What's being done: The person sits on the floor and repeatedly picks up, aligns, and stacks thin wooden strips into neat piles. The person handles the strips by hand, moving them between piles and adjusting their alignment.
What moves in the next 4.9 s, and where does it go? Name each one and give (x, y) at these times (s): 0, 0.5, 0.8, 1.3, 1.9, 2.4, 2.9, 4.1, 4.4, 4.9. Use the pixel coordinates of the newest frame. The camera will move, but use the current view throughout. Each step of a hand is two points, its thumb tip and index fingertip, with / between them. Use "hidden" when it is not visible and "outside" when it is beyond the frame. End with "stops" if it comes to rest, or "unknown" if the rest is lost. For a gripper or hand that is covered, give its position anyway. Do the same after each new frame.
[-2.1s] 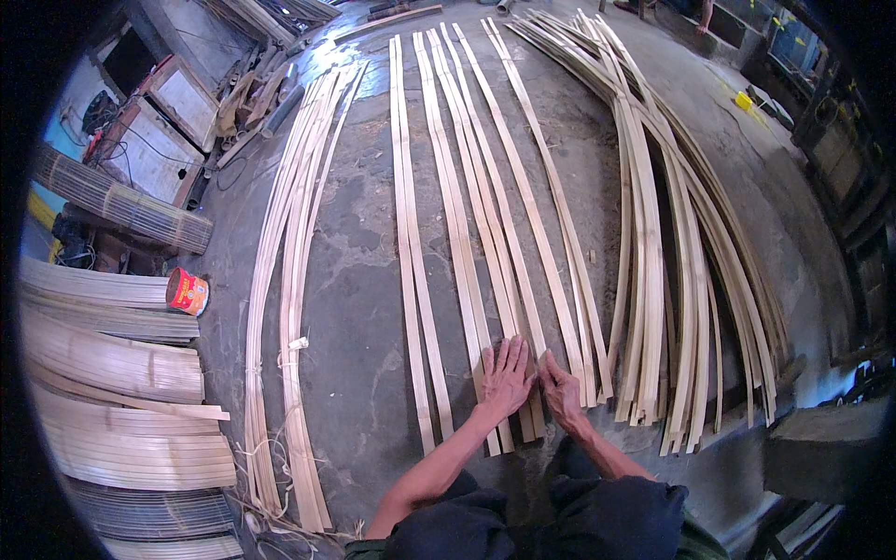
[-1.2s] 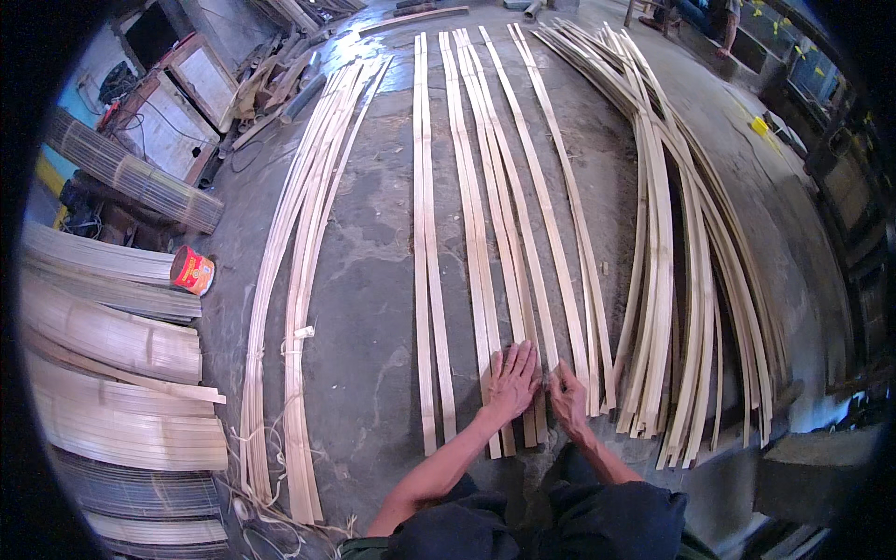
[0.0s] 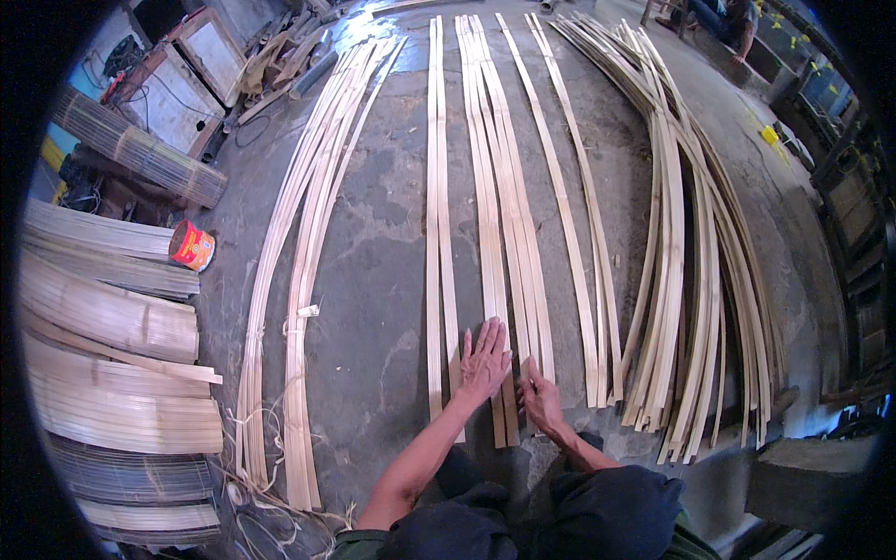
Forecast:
thin bamboo strip: (518, 214) (518, 214) (518, 214) (515, 208) (542, 207) (540, 216) stops
thin bamboo strip: (529, 214) (529, 214) (529, 214) (525, 208) (551, 208) (550, 217) stops
thin bamboo strip: (591, 214) (591, 214) (591, 214) (591, 214) (591, 214) (591, 214) (598, 223) (513, 213) stops
left hand: (508, 353)/(501, 323) (507, 353)/(500, 325) (513, 355)/(510, 328) (540, 334)/(527, 301) (555, 330)/(542, 295) (518, 358)/(503, 328) (519, 359)/(507, 329) stops
right hand: (522, 381)/(527, 356) (514, 391)/(521, 366) (517, 391)/(523, 370) (530, 390)/(540, 363) (551, 382)/(560, 358) (581, 366)/(593, 347) (606, 352)/(616, 332) (525, 373)/(529, 354) (528, 379)/(529, 361) (527, 381)/(531, 361)

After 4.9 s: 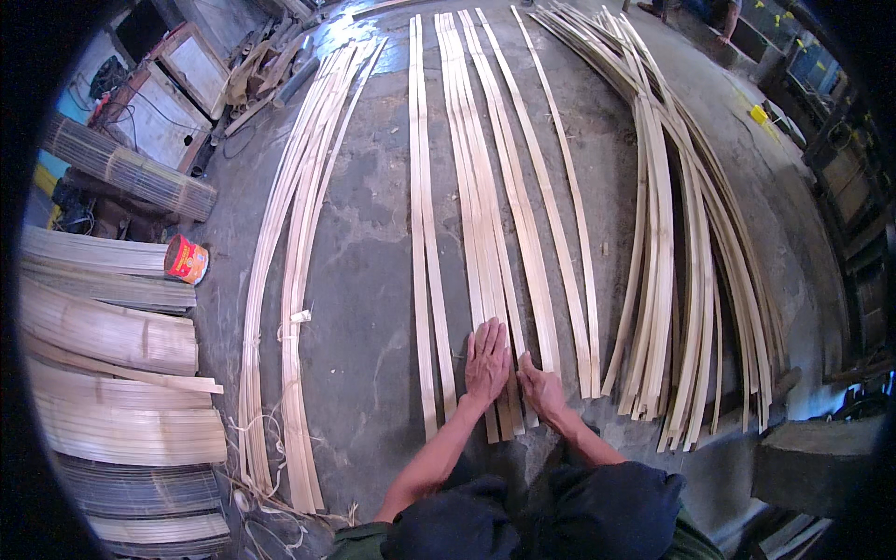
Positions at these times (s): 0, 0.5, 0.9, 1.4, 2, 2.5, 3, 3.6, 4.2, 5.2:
thin bamboo strip: (581, 210) (581, 210) (581, 210) (581, 210) (581, 210) (580, 206) (574, 200) (522, 201) (500, 201) (464, 195)
left hand: (506, 351)/(501, 324) (513, 351)/(504, 324) (514, 351)/(510, 325) (519, 353)/(508, 323) (532, 353)/(519, 322) (547, 354)/(537, 321) (520, 350)/(511, 319) (519, 351)/(510, 321) (516, 350)/(511, 322) (488, 295)/(479, 283)
right hand: (520, 373)/(524, 353) (517, 375)/(524, 353) (519, 380)/(524, 357) (577, 356)/(587, 335) (578, 360)/(585, 340) (593, 353)/(597, 329) (592, 339)/(596, 330) (546, 345)/(549, 324) (526, 353)/(531, 330) (499, 362)/(503, 336)

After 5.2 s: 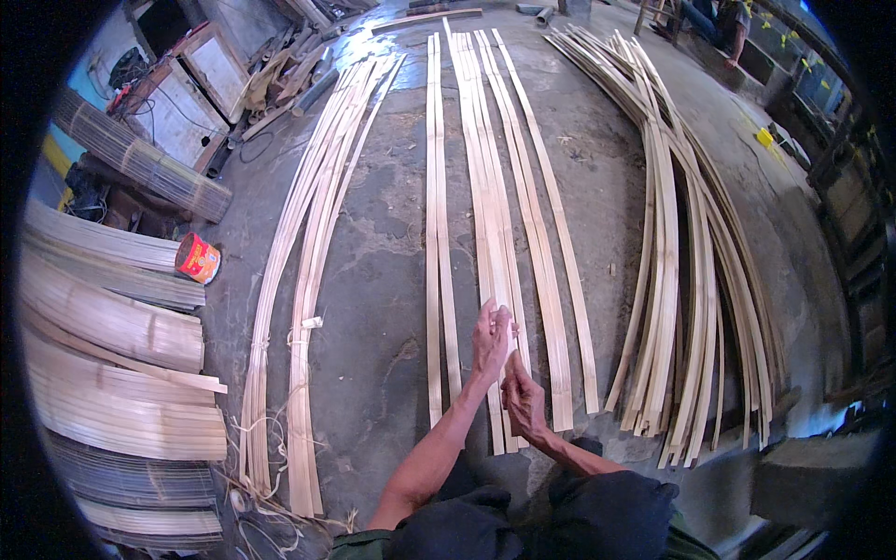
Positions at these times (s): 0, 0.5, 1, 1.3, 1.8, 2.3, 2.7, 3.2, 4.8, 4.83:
thin bamboo strip: (482, 213) (469, 225) (467, 224) (469, 224) (428, 221) (425, 227) stops
thin bamboo strip: (563, 224) (563, 224) (563, 224) (563, 224) (563, 224) (563, 224) (563, 224) (563, 232) (525, 225) (525, 225)
left hand: (500, 310)/(492, 299) (479, 346)/(468, 328) (480, 346)/(468, 327) (481, 343)/(469, 326) (448, 312)/(431, 297) (431, 332)/(418, 320) (425, 337)/(413, 321) (425, 343)/(408, 327) (530, 376)/(523, 348) (530, 376)/(523, 348)
right hand: (508, 376)/(513, 351) (483, 409)/(485, 376) (484, 416)/(486, 383) (486, 416)/(488, 384) (493, 415)/(492, 396) (496, 419)/(491, 407) (509, 408)/(505, 399) (583, 371)/(588, 357) (538, 382)/(546, 363) (539, 383)/(547, 363)

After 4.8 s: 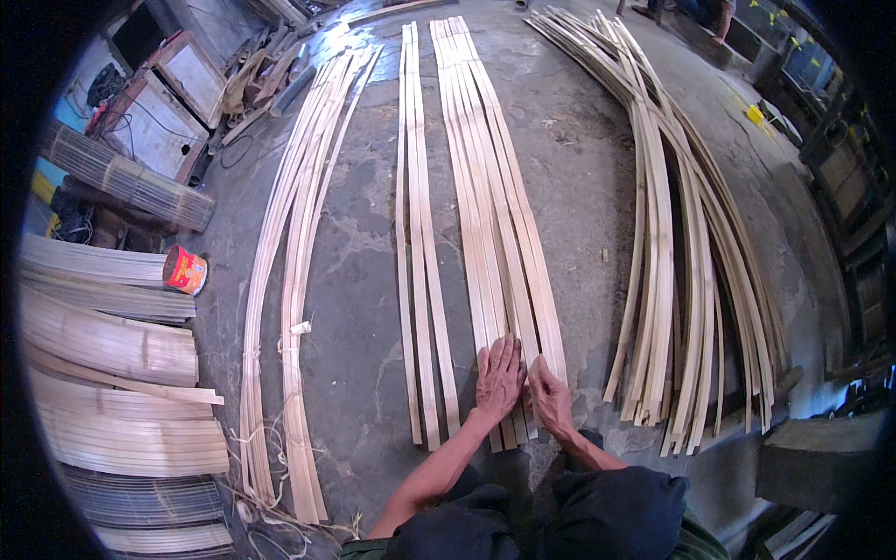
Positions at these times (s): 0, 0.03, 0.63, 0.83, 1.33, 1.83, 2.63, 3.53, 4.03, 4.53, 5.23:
thin bamboo strip: (510, 216) (509, 215) (508, 217) (505, 219) (507, 217) (506, 216) (509, 220) (463, 217) (453, 220) (395, 213) (389, 229)
right hand: (532, 376)/(539, 355) (534, 376)/(541, 355) (536, 385)/(543, 362) (533, 390)/(543, 363) (531, 400)/(546, 365) (533, 402)/(546, 367) (533, 403)/(547, 366) (488, 394)/(498, 361) (488, 409)/(494, 378) (504, 411)/(504, 390) (560, 369)/(568, 351)

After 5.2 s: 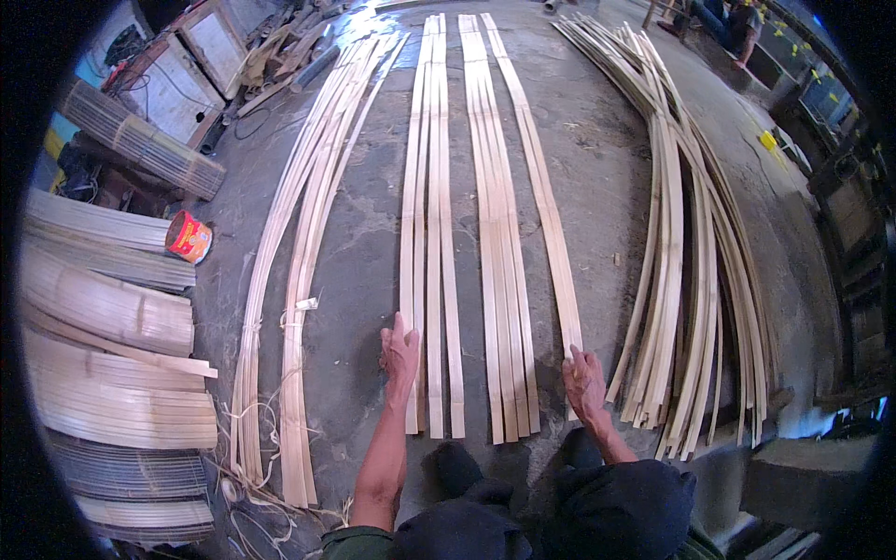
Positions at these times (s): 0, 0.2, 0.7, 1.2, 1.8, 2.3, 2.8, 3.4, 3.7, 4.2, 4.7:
left hand: (416, 333)/(395, 313) (421, 335)/(401, 318) (534, 377)/(527, 347) (535, 379)/(527, 348) (536, 379)/(529, 348) (533, 377)/(528, 347) (531, 375)/(527, 346) (523, 372)/(519, 346) (486, 362)/(477, 341) (457, 353)/(437, 333) (460, 348)/(445, 332)
right hand: (565, 366)/(574, 349) (572, 368)/(587, 349) (582, 361)/(585, 350) (579, 358)/(585, 350) (572, 374)/(582, 345) (553, 370)/(561, 352) (554, 369)/(569, 350) (567, 369)/(579, 349) (567, 369)/(577, 352) (564, 375)/(570, 355) (485, 408)/(481, 386)

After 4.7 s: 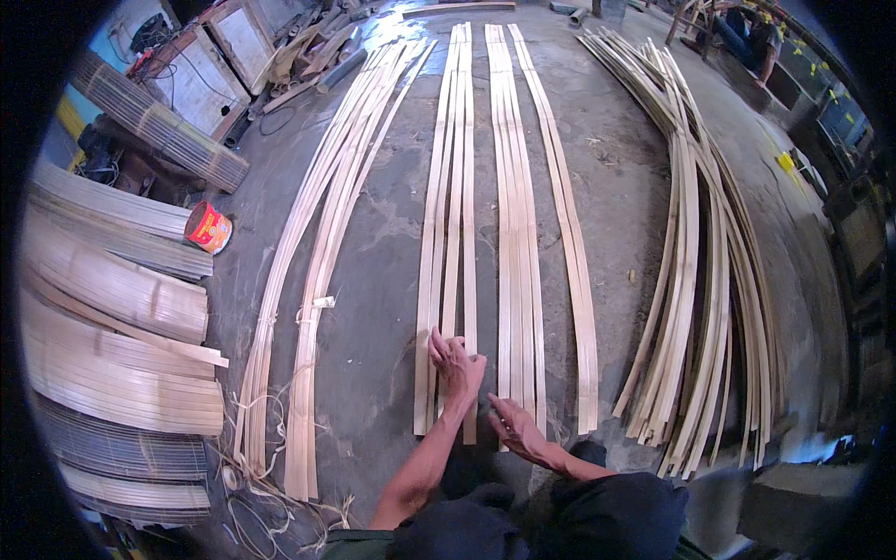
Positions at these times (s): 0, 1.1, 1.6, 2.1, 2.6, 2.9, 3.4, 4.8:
thin bamboo strip: (469, 217) (499, 219) (535, 220) (566, 225) (557, 227) (561, 227) (553, 229) (555, 245)
left hand: (471, 357)/(457, 340) (508, 344)/(496, 330) (550, 336)/(542, 324) (574, 346)/(566, 328) (570, 347)/(561, 332) (580, 339)/(573, 325) (570, 345)/(551, 321) (581, 309)/(574, 276)
right hand: (492, 417)/(489, 394) (495, 432)/(512, 390) (542, 404)/(554, 379) (569, 407)/(578, 385) (570, 406)/(580, 384) (580, 405)/(590, 380) (566, 405)/(578, 381) (558, 398)/(569, 372)

